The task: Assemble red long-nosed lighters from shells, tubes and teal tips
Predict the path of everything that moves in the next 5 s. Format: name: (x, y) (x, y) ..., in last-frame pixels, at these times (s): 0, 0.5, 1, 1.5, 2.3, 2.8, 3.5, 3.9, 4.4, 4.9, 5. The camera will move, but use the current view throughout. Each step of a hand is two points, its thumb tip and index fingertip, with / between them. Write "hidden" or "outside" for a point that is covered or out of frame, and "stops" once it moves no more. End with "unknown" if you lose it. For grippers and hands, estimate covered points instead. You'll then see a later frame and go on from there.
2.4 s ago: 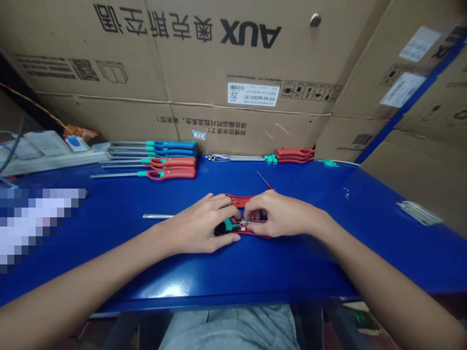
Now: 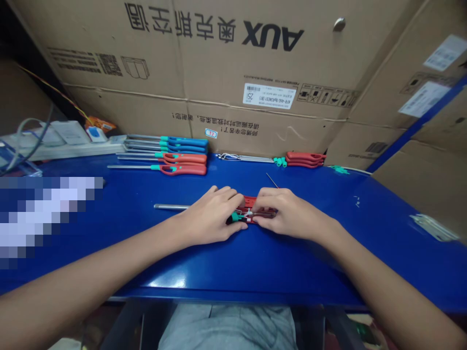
left hand: (247, 225)/(240, 212) (247, 224)/(240, 212) (246, 223)/(241, 213) (245, 223)/(242, 213) (246, 216)/(242, 213) (247, 221)/(242, 221) (223, 213)/(228, 216) (215, 217)/(225, 221) (221, 213)/(229, 218) (221, 217)/(229, 222) (222, 217)/(228, 222)
right hand: (257, 217)/(256, 219) (257, 217)/(255, 217) (254, 216)/(253, 219) (256, 219)/(254, 218) (256, 219)/(253, 218) (255, 221)/(253, 225) (263, 218)/(259, 220) (261, 229)/(258, 223) stops

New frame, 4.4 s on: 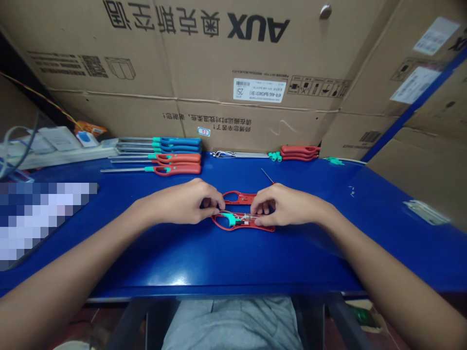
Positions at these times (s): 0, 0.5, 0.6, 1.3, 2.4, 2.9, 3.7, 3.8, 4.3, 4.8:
left hand: (216, 211)/(224, 215) (216, 214)/(224, 219) (216, 214)/(223, 219) (216, 213)/(221, 219) (217, 225)/(217, 216) (202, 221)/(213, 213) (203, 215)/(210, 220) (202, 215)/(210, 220) (205, 219)/(208, 217) (215, 225)/(218, 215)
right hand: (257, 222)/(253, 222) (256, 223)/(253, 222) (256, 222)/(254, 222) (241, 225)/(233, 222) (241, 226)/(236, 222) (242, 229)/(236, 223) (241, 228)/(238, 225) (241, 229)/(239, 225) (243, 227)/(238, 223) (266, 188)/(262, 185)

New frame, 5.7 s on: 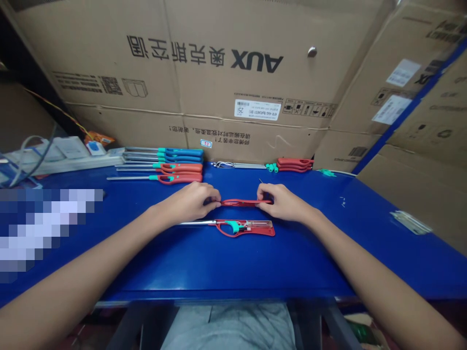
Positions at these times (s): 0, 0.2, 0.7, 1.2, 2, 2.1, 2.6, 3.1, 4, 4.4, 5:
red lighter shell half: (242, 203) (243, 197) (244, 194) (257, 203) (262, 197) (263, 197) (263, 201) (250, 208) (246, 221) stops
left hand: (219, 204)/(220, 205) (222, 200)/(222, 199) (219, 193)/(215, 201) (234, 207)/(233, 211) (243, 239)/(235, 217) (243, 239)/(235, 217) (242, 237)/(233, 215) (223, 205)/(216, 208) (211, 222)/(214, 222) (211, 223)/(213, 225) (210, 223)/(213, 226)
right hand: (261, 203)/(262, 202) (259, 199)/(263, 198) (261, 213)/(262, 201) (272, 224)/(274, 223) (268, 223)/(269, 224) (268, 223)/(270, 224) (268, 218)/(270, 220) (267, 214)/(265, 207) (268, 231)/(261, 219) (267, 233)/(260, 220) (266, 235)/(260, 222)

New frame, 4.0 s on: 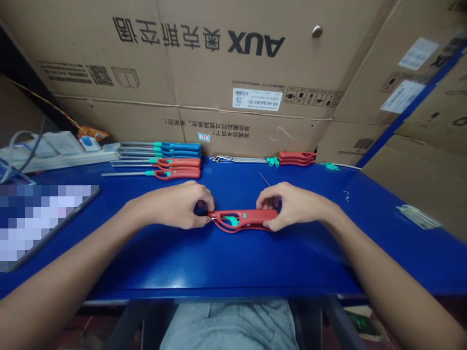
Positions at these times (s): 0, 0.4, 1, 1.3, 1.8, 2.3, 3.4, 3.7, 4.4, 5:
red long-nosed lighter body with metal tube: (238, 224) (237, 223) (237, 223) (237, 223) (237, 224) (237, 224) (234, 197) (231, 196) (231, 197) (242, 208)
red lighter shell half: (245, 217) (244, 218) (244, 219) (244, 219) (244, 220) (244, 221) (241, 198) (238, 200) (238, 201) (249, 207)
left hand: (208, 218)/(211, 218) (208, 219)/(211, 221) (207, 219)/(211, 222) (205, 219)/(210, 223) (206, 219)/(211, 223) (209, 219)/(210, 226) (216, 185)/(222, 185) (219, 187)/(226, 186) (214, 188)/(226, 188) (227, 201)/(224, 208)
right hand: (268, 227)/(261, 215) (266, 229)/(259, 215) (266, 231)/(259, 218) (266, 232)/(258, 219) (266, 233)/(259, 220) (264, 233)/(259, 222) (244, 214)/(231, 193) (239, 217)/(228, 199) (239, 216)/(229, 202) (246, 206)/(251, 212)

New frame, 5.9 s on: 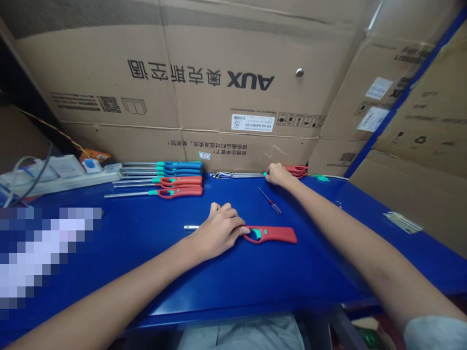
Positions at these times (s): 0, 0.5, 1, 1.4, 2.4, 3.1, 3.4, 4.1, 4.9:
red long-nosed lighter body with metal tube: (260, 233) (260, 234) (260, 234) (260, 234) (248, 228) (238, 229) stops
teal plastic tip: hidden (264, 176) (239, 198) (244, 219) (228, 198) stops
left hand: (249, 229)/(245, 232) (249, 228)/(244, 226) (246, 204)/(241, 205) (241, 223)/(244, 218) (246, 226)/(242, 230) (244, 236)/(241, 228) (257, 234)/(250, 225) stops
right hand: (267, 179)/(267, 177) (264, 180)/(263, 176) (243, 206)/(237, 200) (327, 188)/(325, 187) (337, 208)/(340, 211) (297, 203)/(297, 204) (252, 213)/(251, 214) (258, 222)/(254, 225) (258, 224)/(255, 226)

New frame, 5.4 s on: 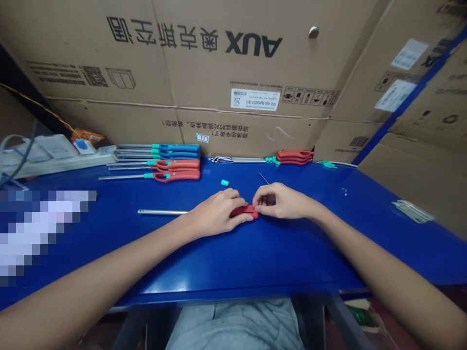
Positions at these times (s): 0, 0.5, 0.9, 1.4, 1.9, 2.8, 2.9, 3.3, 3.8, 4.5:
right hand: (258, 210)/(254, 211) (255, 211)/(255, 211) (256, 209)/(256, 212) (256, 210)/(255, 211) (255, 208)/(258, 212) (255, 200)/(265, 209) (263, 192)/(269, 197) (270, 190)/(260, 192) (263, 173)/(266, 180) (262, 175)/(264, 181)

